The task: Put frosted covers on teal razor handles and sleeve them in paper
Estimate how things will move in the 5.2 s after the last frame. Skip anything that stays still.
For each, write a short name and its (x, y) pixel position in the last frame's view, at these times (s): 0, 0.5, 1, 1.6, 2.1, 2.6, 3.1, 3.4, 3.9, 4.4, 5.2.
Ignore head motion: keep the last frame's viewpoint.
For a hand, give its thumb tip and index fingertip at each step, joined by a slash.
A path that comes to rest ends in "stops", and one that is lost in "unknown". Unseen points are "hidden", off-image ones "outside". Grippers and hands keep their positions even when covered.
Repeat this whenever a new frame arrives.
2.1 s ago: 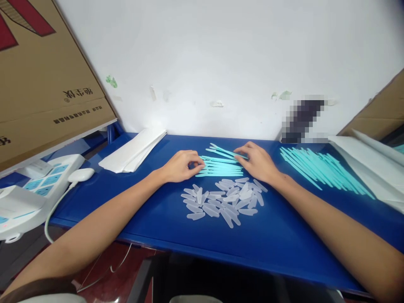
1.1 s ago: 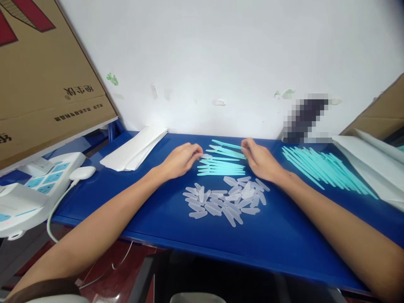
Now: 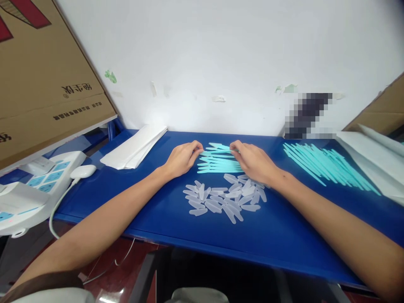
teal razor handle: hidden (218, 156) (219, 154) (223, 140) (228, 134) (220, 148) (219, 147) (220, 149) (222, 152) hidden hidden
teal razor handle: hidden hidden hidden hidden (223, 159) (223, 159) (223, 159) (223, 159) (223, 159) (221, 158) (221, 151)
frosted razor cover: (230, 178) (230, 178) (230, 178) (230, 178) (207, 150) (199, 145) (200, 145) (204, 149) (205, 149) hidden hidden
frosted razor cover: hidden hidden hidden hidden (223, 178) (223, 178) (223, 178) (223, 178) (223, 178) (207, 145) (201, 146)
left hand: (200, 150)/(201, 151) (186, 154)/(196, 146) (216, 169)/(216, 174) (230, 180)/(229, 176) (208, 151)/(204, 153) (198, 146)/(197, 145) (197, 146)/(198, 146) (201, 150)/(204, 148) (219, 179)/(221, 177) (204, 148)/(205, 151) (198, 147)/(198, 147)
right hand: (235, 151)/(232, 152) (238, 154)/(234, 154) (237, 156)/(238, 160) (242, 147)/(242, 149) (245, 144)/(247, 148) (242, 147)/(241, 149) (242, 147)/(240, 149) (239, 148)/(238, 150) (238, 156)/(239, 159) (236, 158)/(238, 162) (239, 152)/(242, 156)

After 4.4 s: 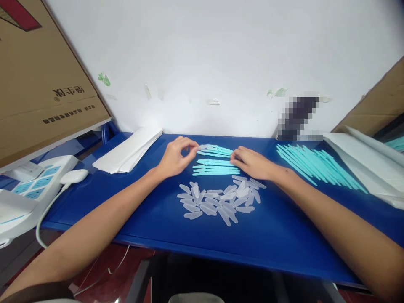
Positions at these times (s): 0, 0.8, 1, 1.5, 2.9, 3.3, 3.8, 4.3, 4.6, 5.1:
teal razor handle: (216, 164) (216, 164) (216, 164) (216, 164) (219, 163) (222, 142) (218, 147) stops
frosted razor cover: hidden hidden hidden hidden (229, 184) (224, 174) (198, 147) stops
left hand: (199, 150)/(200, 154) (193, 150)/(193, 149) (194, 152)/(194, 150) (197, 154)/(200, 150) (226, 186)/(228, 186) (223, 172)/(223, 175) (196, 148)/(196, 148) stops
right hand: (230, 160)/(233, 163) (233, 154)/(236, 158) (233, 155)/(236, 158) (232, 155)/(234, 158) (234, 164)/(238, 166) (237, 151)/(240, 154) (239, 149)/(239, 152) stops

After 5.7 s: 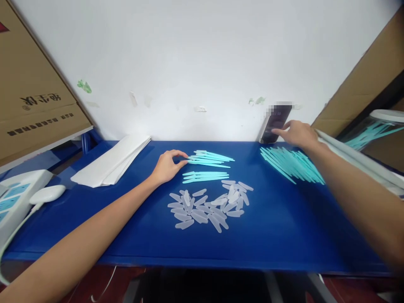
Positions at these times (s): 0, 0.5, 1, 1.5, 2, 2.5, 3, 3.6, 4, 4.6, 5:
teal razor handle: (205, 173) (205, 173) (205, 173) (205, 173) (205, 173) (205, 173) (205, 173) (205, 173) (207, 173) (211, 165) (212, 151)
frosted razor cover: hidden hidden hidden hidden hidden hidden hidden (199, 193) (188, 178) (197, 170) (178, 150)
left hand: (187, 160)/(188, 159) (191, 163)/(190, 166) (191, 163)/(190, 166) (191, 163)/(190, 168) (191, 164)/(190, 168) (191, 170)/(191, 173) (193, 176)/(191, 177) (204, 194)/(200, 191) (193, 180)/(189, 180) (196, 172)/(194, 173) (180, 151)/(179, 150)
right hand: (270, 129)/(279, 130) (269, 134)/(279, 134) (271, 134)/(278, 135) (268, 135)/(276, 136) (274, 133)/(281, 132) (235, 152)/(235, 154) (237, 158)/(233, 159) (219, 172)/(222, 175) (224, 172)/(222, 175) (229, 167)/(231, 170) (230, 161)/(234, 165)

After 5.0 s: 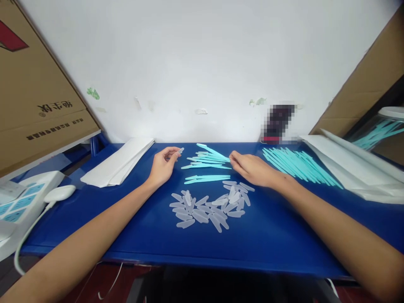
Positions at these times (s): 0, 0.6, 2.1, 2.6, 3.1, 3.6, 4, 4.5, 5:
teal razor handle: (213, 152) (207, 157) (206, 164) hidden hidden hidden hidden hidden hidden
teal razor handle: (208, 177) (208, 177) (208, 177) (211, 177) (212, 158) (215, 148) (216, 148) (210, 157) (209, 159)
frosted razor cover: (180, 151) (185, 154) (193, 163) hidden hidden hidden hidden hidden hidden
frosted razor cover: hidden hidden hidden hidden (220, 197) (221, 201) (194, 159) (189, 157) (188, 159)
left hand: (182, 152)/(181, 152) (183, 154)/(185, 153) (190, 164)/(191, 163) (209, 192)/(217, 189) (216, 199)/(221, 195) (221, 205)/(228, 201) (196, 164)/(197, 159) (188, 157)/(188, 158) (190, 161)/(187, 156)
right hand: (231, 162)/(235, 166) (228, 165)/(234, 170) (223, 171)/(223, 173) (223, 174)/(227, 178) (226, 165)/(231, 171) (231, 155)/(233, 160) (235, 154)/(235, 157) (231, 158)/(232, 162) (230, 160)/(233, 165)

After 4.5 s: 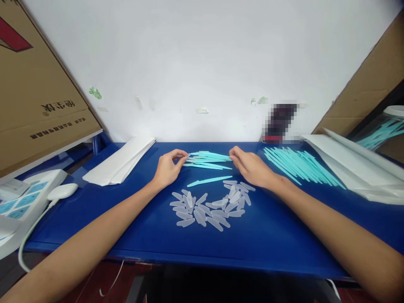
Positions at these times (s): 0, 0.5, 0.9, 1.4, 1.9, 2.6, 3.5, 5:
teal razor handle: (210, 180) (210, 180) (210, 180) (210, 180) (212, 179) (217, 147) (214, 157) (213, 157)
frosted razor cover: hidden hidden hidden hidden hidden (211, 178) (191, 160) (193, 158)
left hand: (189, 157)/(188, 157) (191, 160)/(188, 156) (191, 161)/(190, 155) (190, 162)/(191, 160) (205, 179)/(205, 180) (207, 183)/(213, 178) (190, 165)/(190, 167) (193, 161)/(192, 158)
right hand: (232, 157)/(233, 161) (231, 159)/(233, 164) (231, 159)/(233, 164) (225, 165)/(226, 165) (223, 175)/(227, 179) (232, 155)/(234, 159) stops

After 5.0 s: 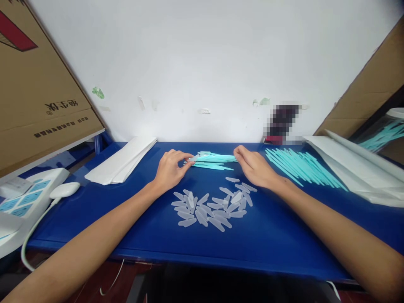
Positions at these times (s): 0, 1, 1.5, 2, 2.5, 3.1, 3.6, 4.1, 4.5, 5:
bunch of covered teal razors: hidden hidden (212, 162) (212, 162) (202, 161) (210, 144) (241, 135) (227, 140) (206, 154) (201, 146)
white paper sleeve: (122, 160) (122, 160) (122, 160) (122, 160) (128, 157) (128, 157) (131, 155) (99, 108) (140, 137) (154, 144)
left hand: (195, 161)/(194, 158) (196, 167)/(196, 164) (191, 160)/(191, 161) (193, 168)/(192, 161) (146, 150)/(132, 144) (150, 153)/(132, 141) (148, 154)/(132, 143) (129, 120)/(127, 116) (147, 131)/(160, 135) (160, 138)/(176, 136)
right hand: (236, 154)/(238, 160) (229, 162)/(230, 166) (252, 157)/(257, 160) unknown

